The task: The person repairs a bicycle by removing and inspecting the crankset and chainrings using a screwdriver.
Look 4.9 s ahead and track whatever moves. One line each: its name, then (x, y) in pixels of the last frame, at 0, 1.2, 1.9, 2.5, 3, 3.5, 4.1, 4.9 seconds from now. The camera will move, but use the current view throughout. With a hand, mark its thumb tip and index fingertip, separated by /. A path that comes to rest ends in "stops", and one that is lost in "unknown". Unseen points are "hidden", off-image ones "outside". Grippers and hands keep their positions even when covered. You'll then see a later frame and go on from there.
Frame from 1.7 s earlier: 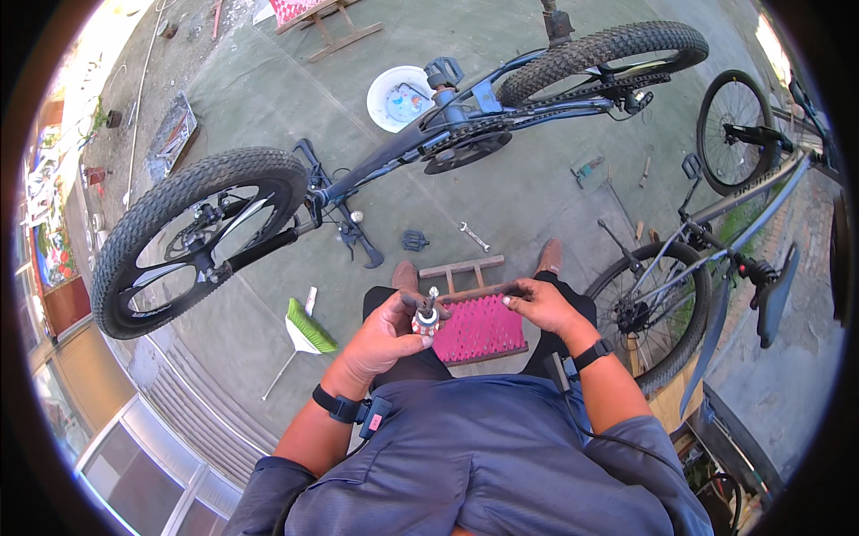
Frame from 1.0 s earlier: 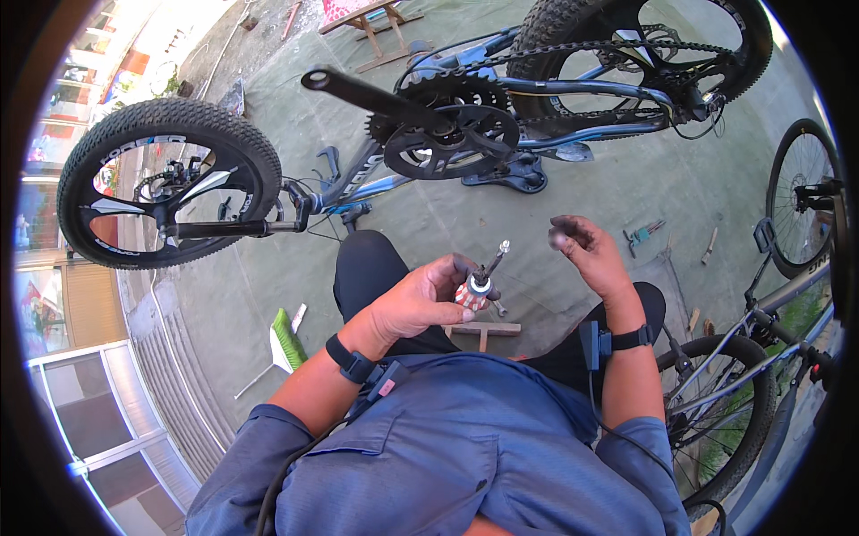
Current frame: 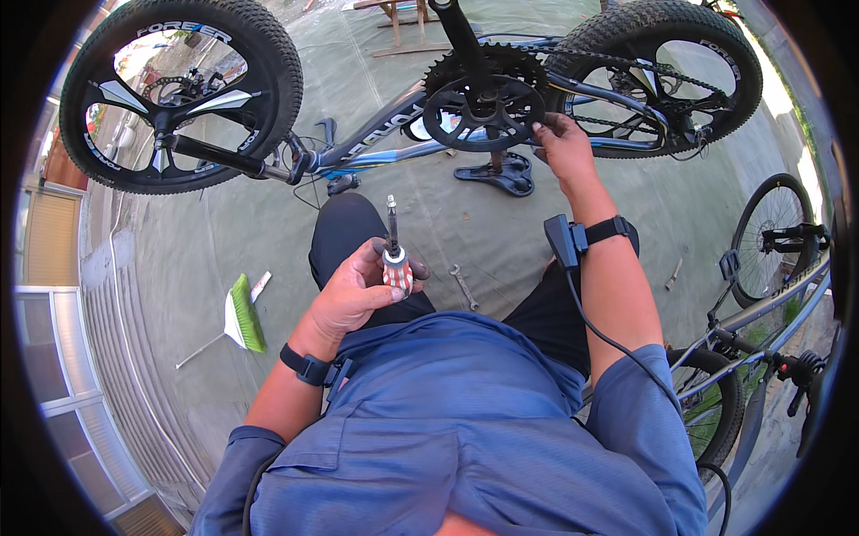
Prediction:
screwdriver with red-and-white striped handle: (395, 263) (396, 258) (390, 258) (387, 239) (412, 217) (195, 274) (87, 374) hidden
round black chainring guard: (483, 114) (608, 125) (599, 202) (590, 174) outside hidden hidden hidden
left hand: (402, 294)/(403, 255) (401, 288)/(401, 253) (395, 290)/(391, 252) (390, 268)/(393, 232) (410, 242)/(412, 208) (193, 317)/(217, 244) (92, 421)/(88, 358) unknown
right hand: (533, 125)/(536, 117) (564, 78)/(546, 55) (580, 138)/(559, 120) (597, 135)/(586, 128) (600, 10)/(596, 22) outside (265, 3)/outside unknown

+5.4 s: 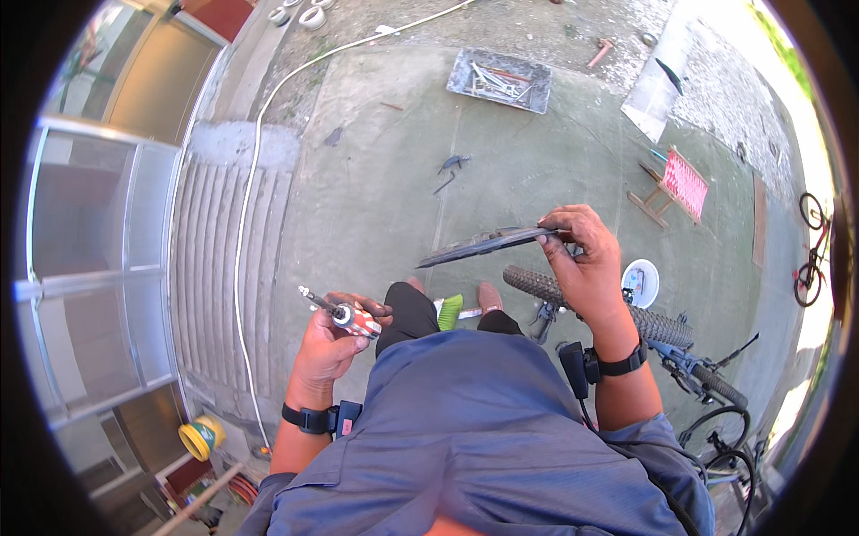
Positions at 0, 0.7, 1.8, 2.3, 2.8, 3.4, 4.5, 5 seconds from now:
screwdriver with red-and-white striped handle: (348, 318) (443, 52) (736, 191) (754, 254) (757, 282) (751, 303) (743, 292) (741, 296)
round black chainring guard: (489, 245) (579, 129) (747, 201) (768, 262) (773, 292) (763, 309) (693, 391) (695, 391)
left hand: (366, 340)/(357, 307) (434, 74)/(452, 58) (733, 171)/(734, 191) (756, 240)/(751, 254) (759, 269)/(755, 280) (754, 294)/(747, 302) (746, 286)/(739, 293) (744, 291)/(737, 297)
right hand: (546, 238)/(549, 224) (614, 177)/(616, 177) (735, 229)/(740, 230) (743, 278)/(747, 282) (747, 283)/(745, 298) (735, 282)/(736, 290) (658, 397)/(651, 404) (660, 395)/(654, 403)

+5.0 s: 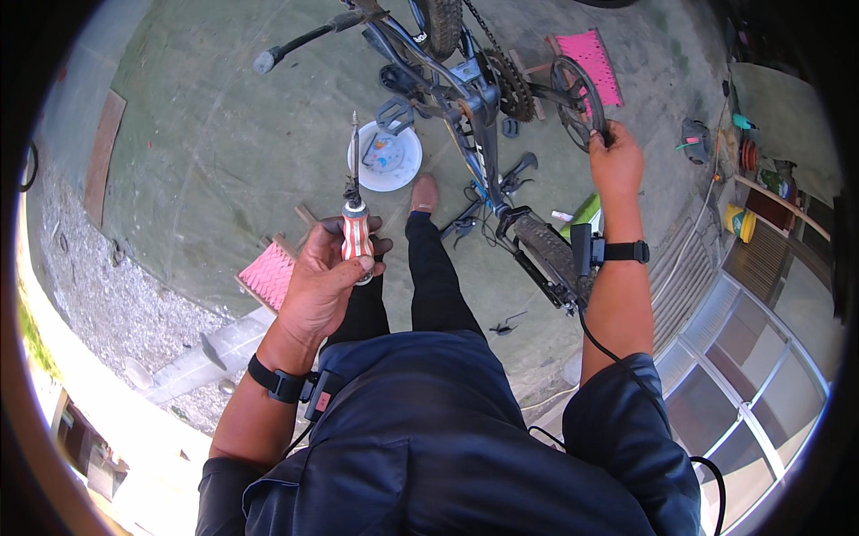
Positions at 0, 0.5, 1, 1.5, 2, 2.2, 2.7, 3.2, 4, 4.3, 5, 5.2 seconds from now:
screwdriver with red-and-white striped handle: (356, 224) (353, 220) (353, 219) (355, 217) (365, 221) (374, 223) (405, 203) (370, 212) (397, 194) (396, 197) (403, 182) (402, 182)
round black chainring guard: (577, 103) (571, 94) (534, 85) (526, 83) stops
wooden folding stool with pink-and-white woven seat: (270, 273) (270, 273) (270, 273) (270, 273) (270, 273) (270, 273) (270, 273) (277, 282) (323, 217) (320, 210) (333, 219) (333, 219)
left hand: (368, 259)/(360, 218) (367, 254)/(360, 215) (365, 252)/(358, 214) (365, 249)/(360, 211) (375, 259)/(370, 217) (386, 259)/(380, 215) (391, 229)/(404, 200) (356, 217)/(369, 206) (382, 199)/(399, 190) (378, 202)/(399, 193) (387, 197)/(409, 181) (382, 198)/(403, 182)
right hand: (594, 134)/(603, 125) (583, 134)/(590, 126) (547, 122)/(554, 116) (540, 124)/(545, 114) (470, 194)/(473, 180) (426, 236)/(429, 223) (379, 244)/(384, 237) (287, 288)/(288, 271) (297, 240)/(298, 244) (312, 233)/(314, 240) (456, 203)/(465, 191) (494, 183)/(512, 172)

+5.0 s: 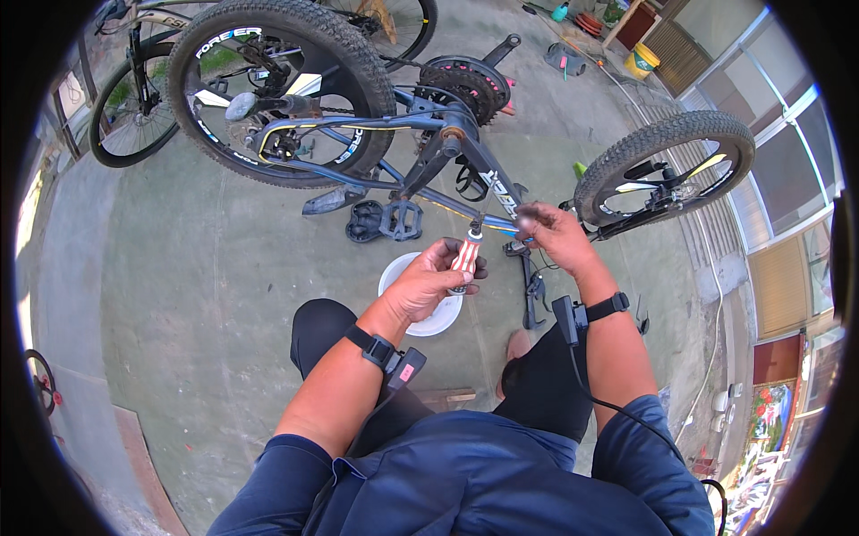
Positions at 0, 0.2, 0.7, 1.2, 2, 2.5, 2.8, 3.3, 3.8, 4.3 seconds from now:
screwdriver with red-and-white striped handle: (468, 249) (468, 251) (444, 254) (460, 243) (477, 178) (480, 167) (479, 168) (481, 169) (478, 169) (484, 164)
left hand: (471, 273)/(471, 247) (466, 281)/(467, 254) (444, 276)/(445, 254) (463, 264)/(461, 240) (488, 199)/(475, 194) (489, 187)/(479, 182) (487, 187)/(479, 182) (489, 188)/(481, 185) (488, 187)/(478, 184) (493, 182)/(483, 179)
right hand: (524, 224)/(517, 212) (528, 178)/(528, 161) (502, 109)/(498, 99) (494, 104)/(488, 99) (488, 105)/(478, 100) stops

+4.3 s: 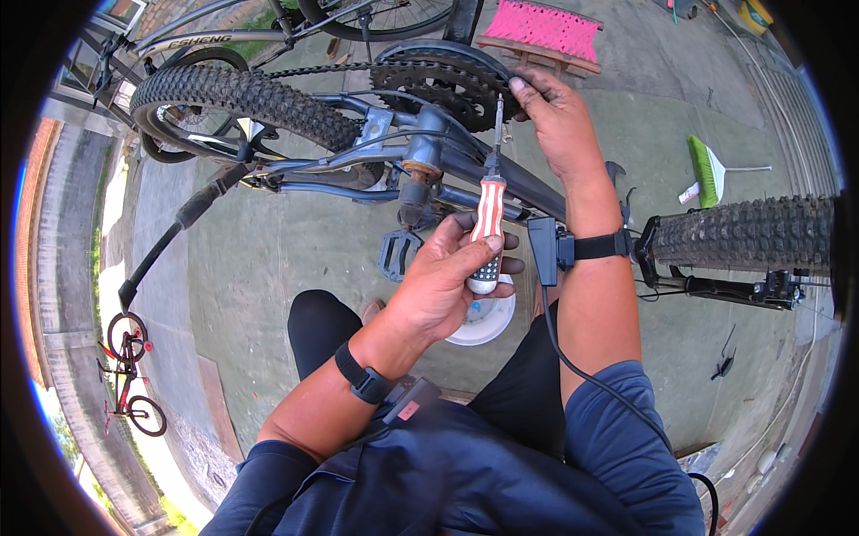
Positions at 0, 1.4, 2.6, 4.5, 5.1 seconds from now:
screwdriver with red-and-white striped handle: (491, 200) (500, 194) (499, 220) (385, 261) (391, 263)
bicycle crankset with black chainrings: (442, 90) (442, 90) (447, 93) (399, 93) (407, 92)
bicycle chain: (329, 68) (329, 68) (329, 68) (343, 56) (351, 50)
left hand: (494, 238)/(495, 219) (493, 227)/(508, 215) (495, 268)/(499, 238) (370, 304)/(393, 260) (376, 306)/(399, 263)
right hand: (513, 84)/(504, 74) (514, 84)/(505, 73) (522, 84)/(509, 81) (436, 56)/(444, 44) (463, 53)/(476, 40)

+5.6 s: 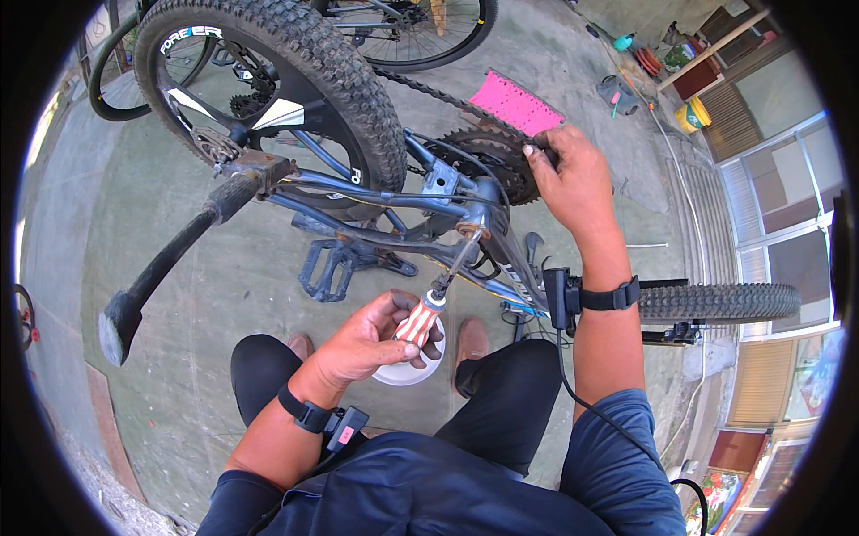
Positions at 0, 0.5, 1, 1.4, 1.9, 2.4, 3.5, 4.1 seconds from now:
screwdriver with red-and-white striped handle: (427, 311) (430, 310) (440, 299) (442, 294) (444, 292) (444, 295) (446, 305) (478, 379)
left hand: (416, 350)/(425, 309) (417, 350)/(427, 309) (432, 339)/(433, 300) (434, 335)/(438, 295) (436, 332)/(439, 294) (437, 335)/(439, 298) (437, 346)/(438, 303) (457, 401)/(469, 373)
right hand: (535, 150)/(543, 144) (550, 173)/(558, 166) (549, 194)/(555, 186) (550, 189)/(557, 181) (549, 184)/(557, 167) (539, 160)/(546, 147) (549, 179)/(552, 168) (538, 204)/(541, 200)

